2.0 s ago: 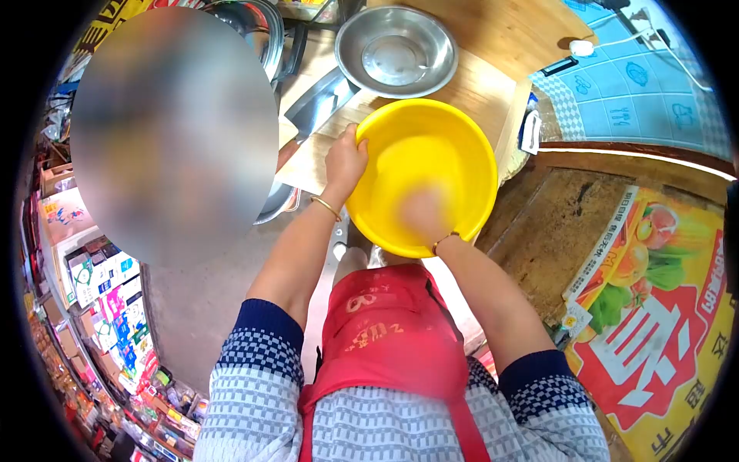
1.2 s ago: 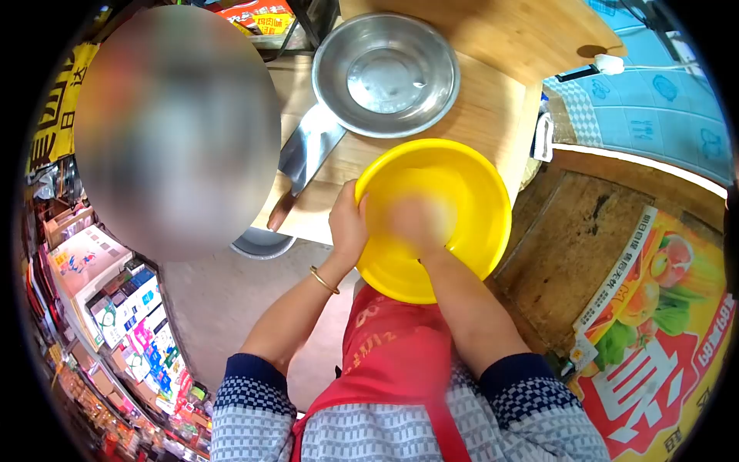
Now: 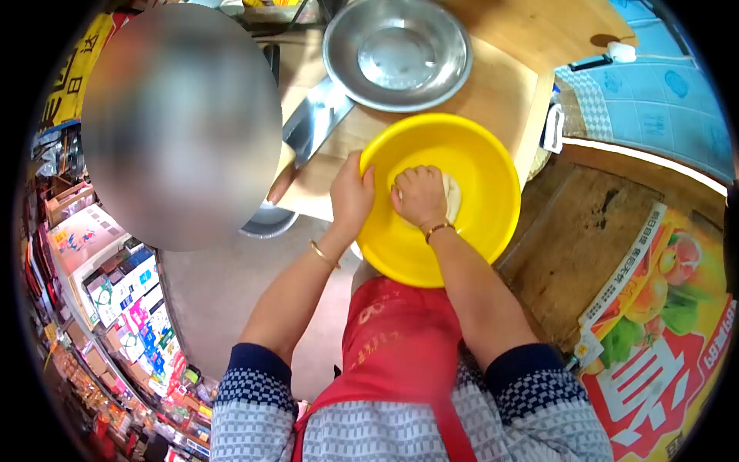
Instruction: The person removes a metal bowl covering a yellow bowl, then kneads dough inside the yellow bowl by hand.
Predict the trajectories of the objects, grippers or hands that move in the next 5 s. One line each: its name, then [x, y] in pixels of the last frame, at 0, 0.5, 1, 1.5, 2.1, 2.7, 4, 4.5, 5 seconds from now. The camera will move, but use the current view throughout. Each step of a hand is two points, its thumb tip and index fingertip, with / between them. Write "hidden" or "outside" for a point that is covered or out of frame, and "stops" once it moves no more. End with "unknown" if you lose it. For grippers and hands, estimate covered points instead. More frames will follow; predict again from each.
white dough ball: [439, 198] [430, 191] [430, 196] [440, 216] [436, 194] [438, 202] [433, 217] [437, 197] [432, 190]
right hand: [395, 187]/[402, 187] [388, 170]/[392, 168] [390, 181]/[395, 180] [404, 215]/[412, 212] [391, 185]/[398, 185] [399, 232]/[403, 226] [411, 183]/[419, 185] [401, 177]/[406, 180] [392, 163]/[399, 165]

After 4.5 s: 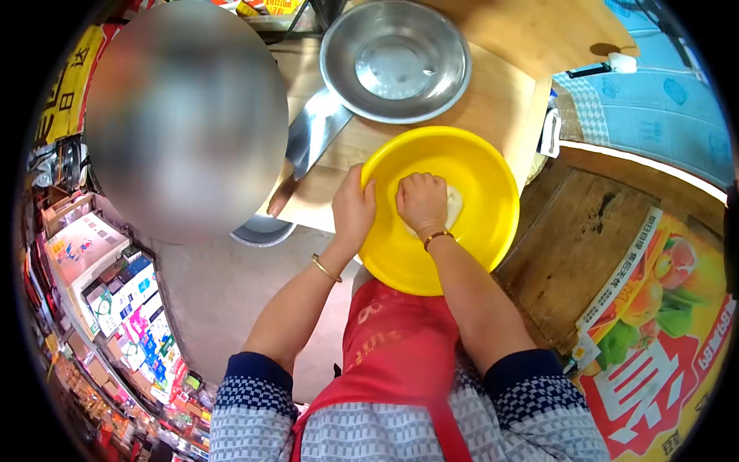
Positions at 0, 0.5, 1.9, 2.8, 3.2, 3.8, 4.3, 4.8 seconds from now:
white dough ball: [436, 208] [432, 201] [443, 206] [432, 201] [437, 212] [436, 204] [439, 223] [449, 212]
right hand: [401, 189]/[405, 191] [392, 174]/[398, 176] [397, 206]/[404, 206] [382, 198]/[389, 196] [415, 182]/[422, 182] [408, 165]/[414, 170] [418, 191]/[427, 190] [418, 192]/[423, 194]

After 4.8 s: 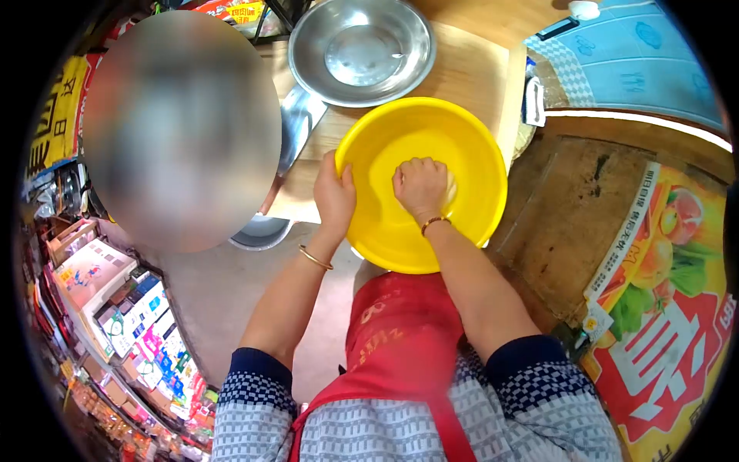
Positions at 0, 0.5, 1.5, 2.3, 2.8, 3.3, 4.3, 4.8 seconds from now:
white dough ball: [433, 188] [425, 175] [443, 206] [429, 179] [418, 174] [418, 194] [411, 178] [423, 193]
right hand: [399, 172]/[404, 174] [390, 149]/[394, 150] [406, 213]/[418, 212] [382, 175]/[389, 176] [363, 164]/[372, 165] [387, 189]/[388, 187] [362, 170]/[371, 168] [392, 205]/[400, 204]

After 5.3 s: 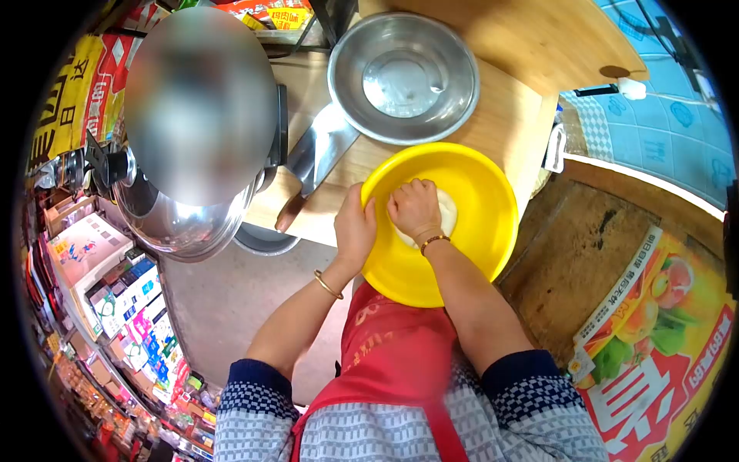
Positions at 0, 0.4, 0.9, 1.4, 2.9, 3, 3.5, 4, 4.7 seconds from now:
white dough ball: [430, 216] [428, 213] [431, 231] [443, 242] [438, 222] [440, 231] [434, 219] [434, 218] [445, 229]
right hand: [392, 198]/[398, 202] [385, 192]/[392, 195] [393, 223]/[402, 218] [416, 242]/[423, 243] [395, 249]/[398, 245] [403, 223]/[408, 216] [398, 188]/[404, 189] [396, 187]/[405, 188] [407, 219]/[413, 222]

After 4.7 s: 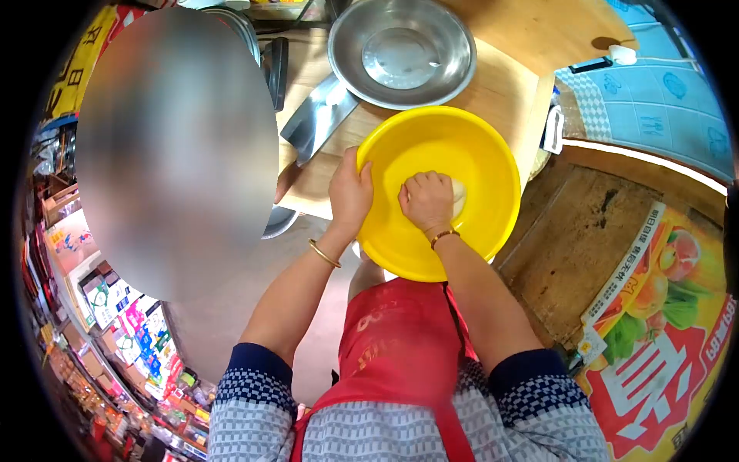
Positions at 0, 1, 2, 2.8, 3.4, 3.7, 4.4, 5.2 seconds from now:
yellow plastic bowl: [438, 194] [439, 192] [439, 192] [436, 195] [439, 194] [439, 188] [439, 197] [439, 175]
white dough ball: [443, 198] [435, 185] [446, 196] [433, 187] [439, 196] [438, 190] [435, 195] [444, 173]
left hand: [369, 168]/[363, 158] [369, 162]/[362, 149] [369, 163]/[364, 151] [368, 164]/[361, 150] [369, 166]/[364, 152] [368, 161]/[362, 147] [370, 166]/[359, 151] [368, 150]/[362, 135]
right hand: [404, 186]/[410, 190] [388, 163]/[394, 163] [404, 197]/[411, 198] [377, 184]/[385, 183] [407, 174]/[412, 172] [400, 158]/[407, 161] [399, 159]/[406, 162] [410, 168]/[414, 170]

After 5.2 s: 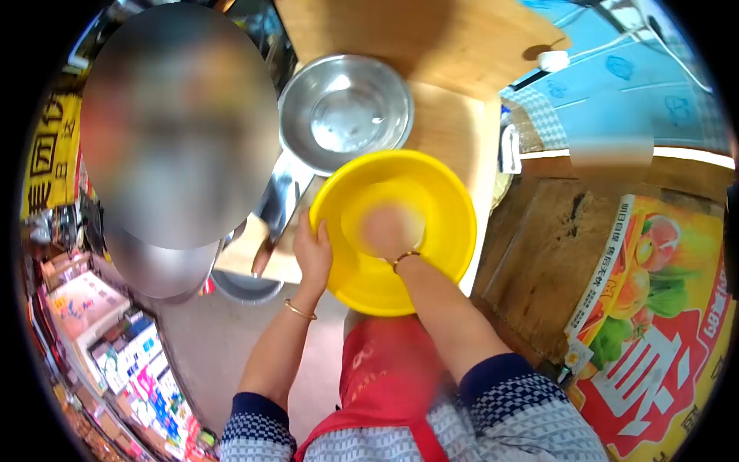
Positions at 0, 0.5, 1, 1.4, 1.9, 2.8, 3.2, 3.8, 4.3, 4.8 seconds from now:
yellow plastic bowl: [393, 232] [388, 226] [423, 271] [436, 280] [442, 279] [413, 270] [425, 278] [415, 271] [412, 267] [412, 264]
white dough ball: [401, 226] [399, 230] [423, 284] hidden hidden [411, 263] [417, 266] [407, 268] [420, 278] [411, 260]
left hand: [325, 222]/[317, 210] [323, 216]/[310, 199] [383, 278]/[364, 249] [423, 282]/[409, 254] [435, 274]/[426, 249] [361, 250]/[355, 233] [363, 254]/[357, 239] [351, 245]/[342, 230] stops
right hand: [368, 229]/[372, 229] [362, 223]/[365, 222] [394, 302]/[398, 284] [397, 297]/[396, 284] [409, 284]/[411, 270] [389, 264]/[393, 260] [383, 252]/[386, 250] [372, 253]/[381, 250] [385, 278]/[395, 274] [376, 256]/[383, 256]

